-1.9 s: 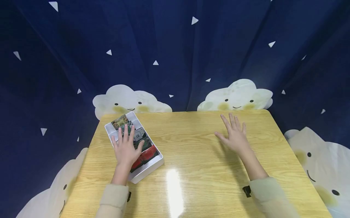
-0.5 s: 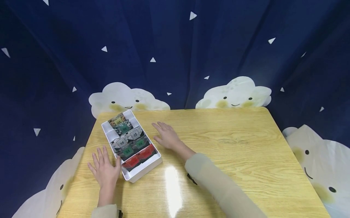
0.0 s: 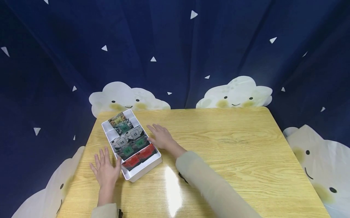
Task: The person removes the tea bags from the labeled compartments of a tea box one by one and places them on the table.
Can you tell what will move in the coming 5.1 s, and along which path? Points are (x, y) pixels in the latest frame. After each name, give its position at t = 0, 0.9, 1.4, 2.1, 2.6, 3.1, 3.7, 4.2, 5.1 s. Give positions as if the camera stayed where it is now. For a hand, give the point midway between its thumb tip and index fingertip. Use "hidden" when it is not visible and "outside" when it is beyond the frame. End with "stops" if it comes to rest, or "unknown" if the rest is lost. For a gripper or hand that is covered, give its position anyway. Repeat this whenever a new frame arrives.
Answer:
white compartment tea box: (132, 145) (132, 145) (138, 144) (152, 143) (160, 143) (168, 144) (176, 145) (180, 148) (185, 152)
left hand: (114, 152) (117, 153) (123, 151) (136, 148) (144, 147) (152, 146) (159, 148) (163, 150) (167, 153)
right hand: (149, 132) (149, 134) (155, 134) (167, 134) (175, 134) (184, 136) (193, 141) (198, 145) (203, 150)

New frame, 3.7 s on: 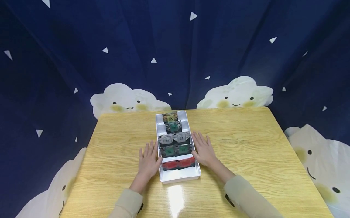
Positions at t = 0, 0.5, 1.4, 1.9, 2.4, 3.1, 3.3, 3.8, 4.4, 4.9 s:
white compartment tea box: (177, 146) (181, 148) (186, 153) (187, 154) stops
left hand: (160, 148) (164, 150) (168, 154) unknown
right hand: (194, 142) (199, 145) (204, 150) (205, 153) (206, 153) (206, 153) (206, 153) (204, 154) (204, 154) (201, 156)

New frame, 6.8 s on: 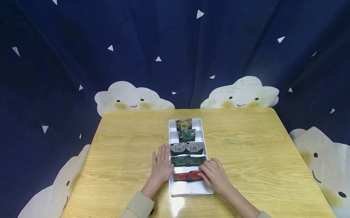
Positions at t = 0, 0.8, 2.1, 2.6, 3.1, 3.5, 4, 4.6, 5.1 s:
red tea bag: (196, 176) (206, 160) (214, 144) stops
right hand: (200, 171) (210, 155) (216, 137) (214, 136) (214, 136) (214, 136) (216, 133) (210, 134) (195, 149)

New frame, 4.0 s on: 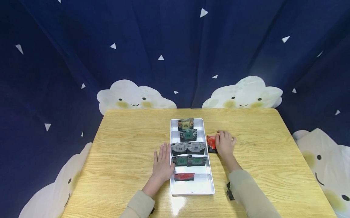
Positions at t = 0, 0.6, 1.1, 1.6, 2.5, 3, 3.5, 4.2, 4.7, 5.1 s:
red tea bag: (184, 177) (184, 177) (184, 177) (184, 177) (182, 177) (184, 177) (190, 172) (219, 150) (233, 146) (234, 145)
right hand: (218, 133) (211, 134) (197, 149) (186, 170) (187, 173) (188, 173) (193, 166) (226, 144) (240, 141) (239, 138)

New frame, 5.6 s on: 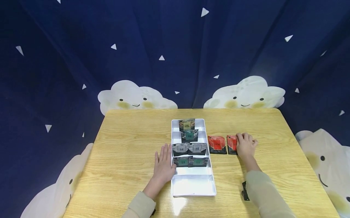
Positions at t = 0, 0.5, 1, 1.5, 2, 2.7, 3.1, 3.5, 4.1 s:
right hand: (238, 137) (237, 136) (236, 136) (238, 133) (226, 135) (203, 157) (200, 160) (200, 162) (206, 151)

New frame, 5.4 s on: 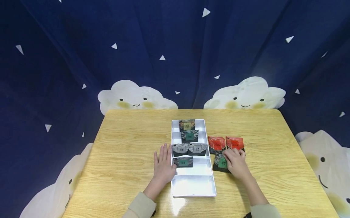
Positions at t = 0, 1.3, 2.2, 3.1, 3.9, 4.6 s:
right hand: (225, 156) (220, 157) (220, 153) (205, 147) (188, 158) (186, 160)

